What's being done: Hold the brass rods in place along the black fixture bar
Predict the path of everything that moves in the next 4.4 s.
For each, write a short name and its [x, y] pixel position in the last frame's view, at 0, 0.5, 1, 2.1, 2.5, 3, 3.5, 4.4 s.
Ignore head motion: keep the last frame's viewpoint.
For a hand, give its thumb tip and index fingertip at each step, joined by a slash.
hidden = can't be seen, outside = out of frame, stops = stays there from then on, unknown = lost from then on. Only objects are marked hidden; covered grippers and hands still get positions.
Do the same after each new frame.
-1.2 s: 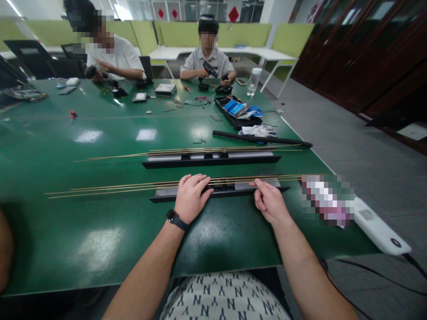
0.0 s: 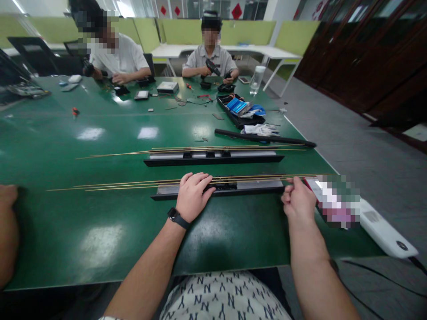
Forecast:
long thin brass rod: [188, 185] [173, 186] [159, 187] [180, 185] [188, 184] [172, 186] [156, 187] [155, 188]
right hand: [293, 174]/[290, 181] [275, 176]/[272, 182] [257, 179]/[253, 184] [288, 176]/[285, 181] [294, 176]/[292, 179] [273, 176]/[270, 181] [253, 178]/[251, 183] [254, 179]/[250, 183]

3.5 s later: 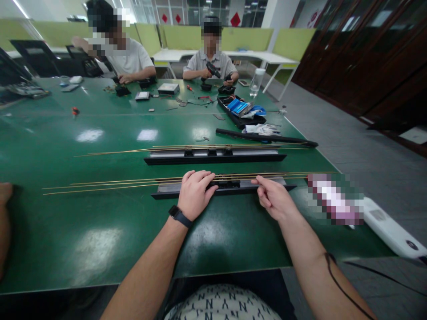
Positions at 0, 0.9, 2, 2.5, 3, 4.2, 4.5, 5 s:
long thin brass rod: [157, 185] [155, 185] [147, 185] stops

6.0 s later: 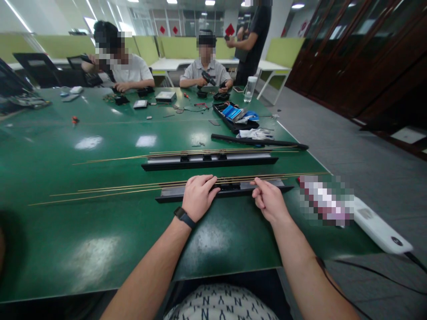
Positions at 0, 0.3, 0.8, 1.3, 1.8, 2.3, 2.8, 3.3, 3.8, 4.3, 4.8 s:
long thin brass rod: [148, 190] [151, 190] [152, 190] [155, 190] [156, 190] [146, 191] [143, 191] stops
right hand: [255, 177]/[252, 183] [260, 176]/[258, 182] [262, 176]/[260, 182] [265, 176]/[263, 181] [268, 176]/[265, 181] [253, 177]/[250, 183] [250, 178]/[246, 184] stops

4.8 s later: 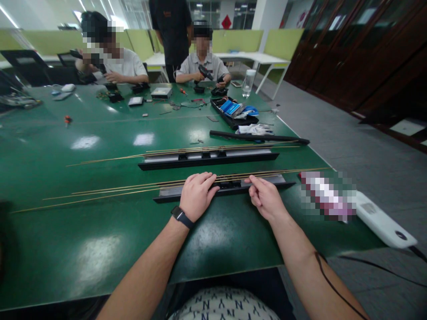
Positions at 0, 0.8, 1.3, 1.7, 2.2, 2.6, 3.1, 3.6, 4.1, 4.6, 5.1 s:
long thin brass rod: [138, 191] [145, 190] [147, 191] [145, 191] [151, 191] [149, 191] [152, 190] [152, 190] [149, 190] [150, 190] [153, 189]
right hand: [250, 175]/[246, 180] [258, 173]/[255, 179] [260, 172]/[258, 178] [253, 173]/[250, 179] [259, 172]/[258, 179] [256, 173]/[253, 179] [259, 172]/[256, 179] [258, 173]/[255, 179] [254, 174]/[249, 180] [254, 174]/[250, 179] [260, 173]/[257, 179]

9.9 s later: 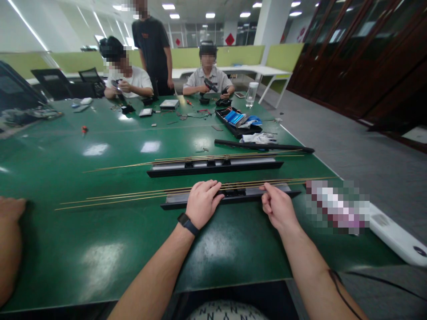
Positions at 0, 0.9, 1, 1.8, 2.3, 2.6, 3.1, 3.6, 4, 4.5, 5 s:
long thin brass rod: [163, 196] [164, 195] [164, 194] [163, 196] [167, 196] [170, 195] [170, 195] [171, 195] [171, 195] [174, 195] [167, 195]
right hand: [264, 182]/[261, 188] [264, 182]/[261, 188] [264, 182]/[262, 188] [265, 182]/[261, 188] [270, 181]/[267, 187] [275, 180]/[272, 186] [271, 180]/[268, 187] [272, 180]/[269, 187] [269, 180]/[267, 187] [271, 180]/[269, 187] [263, 181]/[261, 188]

